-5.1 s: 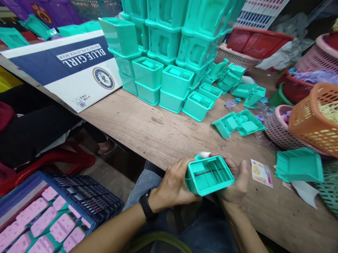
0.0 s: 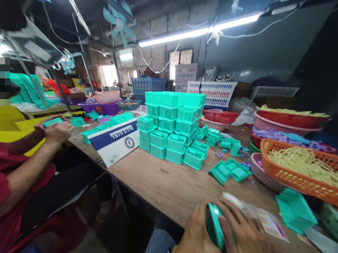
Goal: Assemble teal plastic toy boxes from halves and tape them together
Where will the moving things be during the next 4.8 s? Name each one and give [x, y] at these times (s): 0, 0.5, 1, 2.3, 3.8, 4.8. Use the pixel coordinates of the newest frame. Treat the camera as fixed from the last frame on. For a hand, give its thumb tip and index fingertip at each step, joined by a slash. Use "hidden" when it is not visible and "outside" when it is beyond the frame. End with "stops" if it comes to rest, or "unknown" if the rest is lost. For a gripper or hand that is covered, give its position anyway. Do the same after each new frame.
teal plastic toy box: [215, 225] [206, 214] [198, 204] [181, 167] stops
teal plastic box half: [221, 172] [221, 172] [221, 172] [216, 195] [206, 212] [205, 210]
teal plastic box half: [296, 210] [296, 210] [296, 210] [296, 210] [226, 216] [220, 215]
left hand: [224, 245]/[215, 205] [172, 179]/[162, 159] [196, 205]/[187, 188] [215, 214]/[221, 214] [210, 237]/[201, 190] [210, 237]/[202, 191]

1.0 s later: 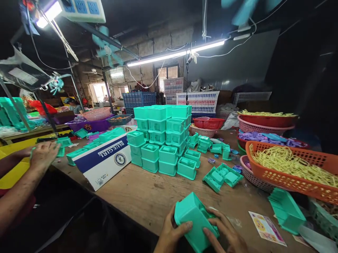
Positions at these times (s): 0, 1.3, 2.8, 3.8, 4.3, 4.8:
teal plastic toy box: [195, 221] [176, 180] stops
teal plastic box half: [214, 179] [213, 207] [205, 228] [203, 226] [198, 213] [198, 223]
teal plastic box half: [287, 210] [287, 210] [225, 229] [218, 231] [209, 218] [210, 229]
left hand: [191, 222]/[184, 203] [214, 230]/[220, 229] outside/[198, 204] outside/[198, 204] [206, 229]/[203, 206] [205, 237]/[198, 209]

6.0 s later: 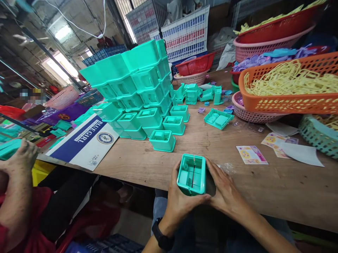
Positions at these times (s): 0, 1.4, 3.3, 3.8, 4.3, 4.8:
teal plastic box half: [185, 174] [201, 177] [207, 178] [211, 180] [212, 180] [209, 178]
teal plastic box half: [199, 176] [208, 191] [217, 199] [220, 197] [220, 196] [218, 194]
left hand: [212, 196]/[184, 161] [209, 207]/[193, 178] [217, 209]/[202, 181] [219, 211]/[203, 180] [221, 209]/[204, 183] [223, 207]/[203, 180]
right hand: [197, 190]/[205, 158] [220, 157]/[201, 167] unknown

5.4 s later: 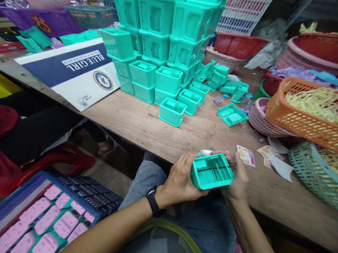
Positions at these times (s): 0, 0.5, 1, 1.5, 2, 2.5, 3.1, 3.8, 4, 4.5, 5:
teal plastic box half: [211, 164] [215, 160] [217, 164] [214, 160] [217, 160] [213, 162] [219, 168] [223, 166] [219, 164] [218, 159] [214, 158]
teal plastic box half: [213, 179] [216, 177] [220, 181] [216, 178] [212, 175] [214, 180] [222, 189] [216, 190] [211, 188] [220, 176] [219, 173]
left hand: [210, 187]/[205, 159] [213, 188]/[203, 152] [212, 189]/[207, 152] [217, 181]/[213, 151] [214, 181]/[211, 153] [210, 190]/[192, 157] [217, 188]/[215, 148] [214, 167]/[206, 166] [211, 165]/[204, 164] [227, 185]/[215, 162] [218, 186]/[205, 169]
right hand: [237, 152]/[216, 156] [248, 155]/[230, 154] [257, 165]/[228, 147] [227, 166]/[206, 151] [240, 161]/[221, 148] [258, 162]/[220, 154] [276, 171]/[223, 159] [261, 165]/[215, 157] [254, 163]/[212, 158] [250, 154]/[215, 155] [234, 152]/[212, 155]

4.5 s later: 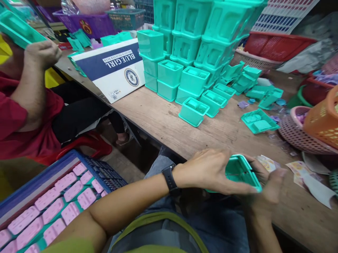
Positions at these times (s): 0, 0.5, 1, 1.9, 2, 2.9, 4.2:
teal plastic box half: [242, 164] [237, 163] [234, 164] [231, 169] [229, 167] [226, 165] [226, 167]
teal plastic box half: [243, 182] [241, 179] [232, 183] [226, 188] [224, 188] [228, 183] [227, 184]
left hand: [251, 192]/[238, 167] [239, 192]/[225, 173] unknown
right hand: [285, 164]/[238, 160] [262, 160]/[233, 159] [273, 161]/[238, 160] [262, 166]/[228, 162] [259, 165]/[226, 161] [251, 171]/[227, 159] [247, 168]/[220, 158]

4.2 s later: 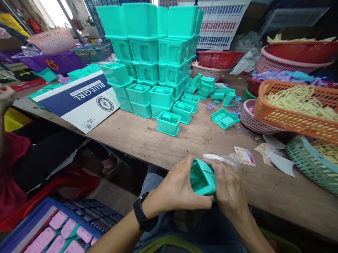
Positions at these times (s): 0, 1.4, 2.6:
teal plastic box half: [202, 169] [208, 170] [224, 165]
teal plastic box half: [206, 186] [204, 185] [230, 186]
left hand: [210, 198]/[205, 169] [205, 186]/[206, 172] [219, 190]/[217, 160]
right hand: [215, 165]/[197, 161] [207, 175]/[200, 160] [256, 161]/[226, 149]

